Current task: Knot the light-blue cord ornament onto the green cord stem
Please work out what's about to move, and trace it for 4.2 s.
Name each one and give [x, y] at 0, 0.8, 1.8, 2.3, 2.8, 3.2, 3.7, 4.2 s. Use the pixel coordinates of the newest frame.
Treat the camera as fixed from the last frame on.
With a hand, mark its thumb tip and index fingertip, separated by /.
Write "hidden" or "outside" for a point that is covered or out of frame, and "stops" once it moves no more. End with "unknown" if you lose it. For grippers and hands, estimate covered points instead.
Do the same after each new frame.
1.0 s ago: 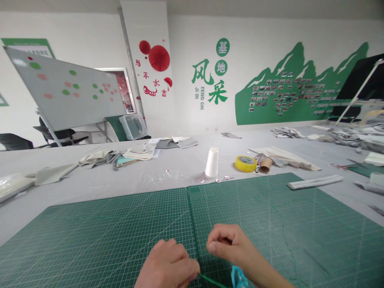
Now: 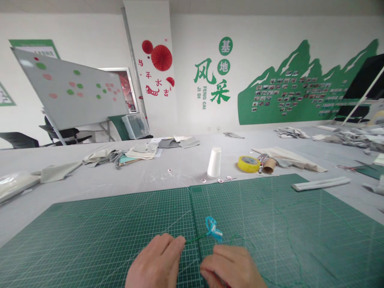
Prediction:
light-blue cord ornament with green stem: [211, 230] [229, 255] [202, 256] [212, 234] [212, 229] [238, 276] [234, 283] [201, 254]
left hand: [175, 247]/[184, 243] [187, 255]/[195, 262] [175, 258]/[186, 263] [172, 250]/[184, 246] [182, 248]/[187, 250] [194, 264]/[196, 276] [187, 264]/[190, 279] [175, 256]/[186, 260]
right hand: [204, 263]/[205, 276] [204, 248]/[209, 259] [211, 252]/[212, 264] [207, 261]/[206, 275] [204, 259]/[203, 272] [203, 251]/[206, 258] [209, 249]/[215, 259] [212, 253]/[212, 263]

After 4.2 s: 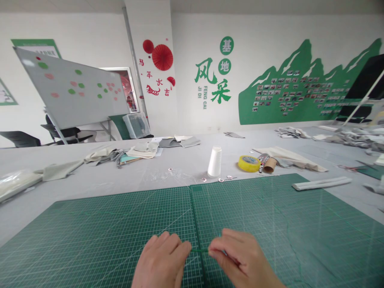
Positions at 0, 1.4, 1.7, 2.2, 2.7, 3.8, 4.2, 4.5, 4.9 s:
light-blue cord ornament with green stem: [202, 250] [243, 277] [240, 280] [204, 258] [212, 232] [226, 247] [239, 275] [243, 279] [234, 279]
left hand: [175, 252]/[186, 256] [200, 266]/[197, 276] [194, 262]/[193, 281] [180, 253]/[188, 263] [175, 246]/[184, 243] [185, 248]/[192, 254] [194, 258]/[196, 271] [198, 262]/[197, 280] [189, 260]/[191, 275]
right hand: [212, 249]/[212, 259] [206, 246]/[210, 253] [209, 246]/[214, 254] [210, 249]/[215, 262] [209, 260]/[206, 268] [204, 249]/[206, 258] [207, 243]/[209, 252] [209, 245]/[211, 254] [210, 246]/[216, 259]

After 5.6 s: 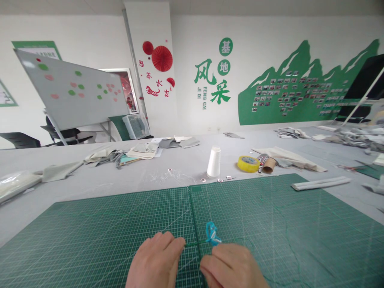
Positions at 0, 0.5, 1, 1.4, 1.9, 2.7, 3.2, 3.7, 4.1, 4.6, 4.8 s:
light-blue cord ornament with green stem: [211, 235] [210, 226] [239, 275] [239, 281] [215, 241] [209, 225] [233, 260] [242, 284] [227, 273] [214, 233] [212, 230]
left hand: [172, 249]/[182, 250] [179, 244]/[185, 247] [196, 264]/[196, 275] [196, 266]/[194, 280] [176, 252]/[187, 256] [178, 244]/[183, 241] [186, 254]/[195, 260] [195, 262]/[197, 275] [184, 257]/[191, 266] [173, 247]/[184, 242] [175, 246]/[183, 240]
right hand: [208, 257]/[206, 273] [208, 253]/[205, 267] [205, 248]/[209, 257] [209, 247]/[214, 254] [214, 252]/[212, 263] [208, 252]/[206, 265] [204, 245]/[209, 257] [209, 243]/[213, 251] [210, 248]/[216, 262] [211, 262]/[208, 274] [208, 264]/[206, 276]

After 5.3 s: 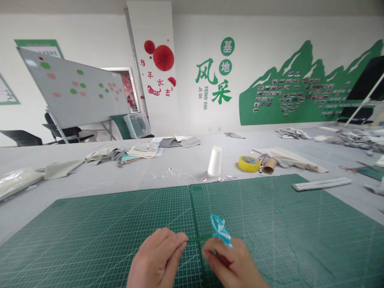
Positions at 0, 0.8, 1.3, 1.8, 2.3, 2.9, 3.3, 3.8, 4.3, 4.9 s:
light-blue cord ornament with green stem: [219, 232] [239, 279] [217, 236] [212, 228] [220, 232] [242, 280] [229, 271] [213, 229] [212, 224] [241, 271]
left hand: [182, 244]/[189, 244] [192, 258]/[195, 273] [177, 248]/[188, 245] [179, 243]/[185, 240] [183, 245]/[190, 248] [194, 258]/[197, 275] [183, 254]/[192, 264] [175, 246]/[185, 243] [181, 244]/[186, 242] [193, 256]/[199, 268]
right hand: [207, 252]/[207, 266] [213, 245]/[219, 256] [215, 252]/[214, 264] [213, 255]/[208, 268] [207, 249]/[208, 264] [212, 247]/[219, 254] [212, 245]/[218, 256] [214, 253]/[209, 264] [211, 252]/[208, 267] [209, 249]/[213, 258]

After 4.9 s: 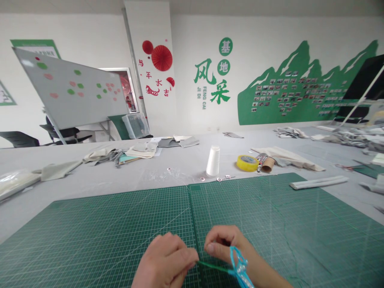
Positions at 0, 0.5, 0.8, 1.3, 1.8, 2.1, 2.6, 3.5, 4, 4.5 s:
light-blue cord ornament with green stem: [237, 270] [237, 280] [222, 263] [209, 228] [210, 226] [212, 227] [213, 228] hidden hidden [230, 257]
left hand: [189, 255]/[195, 267] [191, 258]/[192, 275] [176, 255]/[187, 262] [172, 244]/[180, 237] [174, 243]/[181, 237] [177, 244]/[183, 239] [180, 244]/[186, 244] unknown
right hand: [205, 249]/[209, 257] [211, 249]/[219, 256] [210, 244]/[216, 258] [210, 254]/[210, 271] [211, 253]/[208, 267] [213, 252]/[209, 265] [215, 249]/[207, 257] [217, 249]/[207, 253] [218, 249]/[208, 255] [207, 254]/[207, 264]

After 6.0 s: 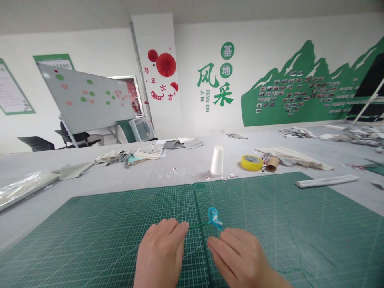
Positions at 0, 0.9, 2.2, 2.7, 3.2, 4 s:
light-blue cord ornament with green stem: [212, 220] [234, 244] [213, 221] [213, 213] [240, 254] [229, 253]
left hand: [179, 232]/[187, 231] [195, 237]/[200, 249] [180, 230]/[187, 233] [182, 228]/[188, 230] [194, 239]/[202, 252] [187, 244]/[195, 255]
right hand: [217, 245]/[209, 249] [207, 237]/[209, 247] [217, 241]/[213, 248] [212, 238]/[209, 247] [209, 229]/[213, 239] [217, 228]/[222, 241]

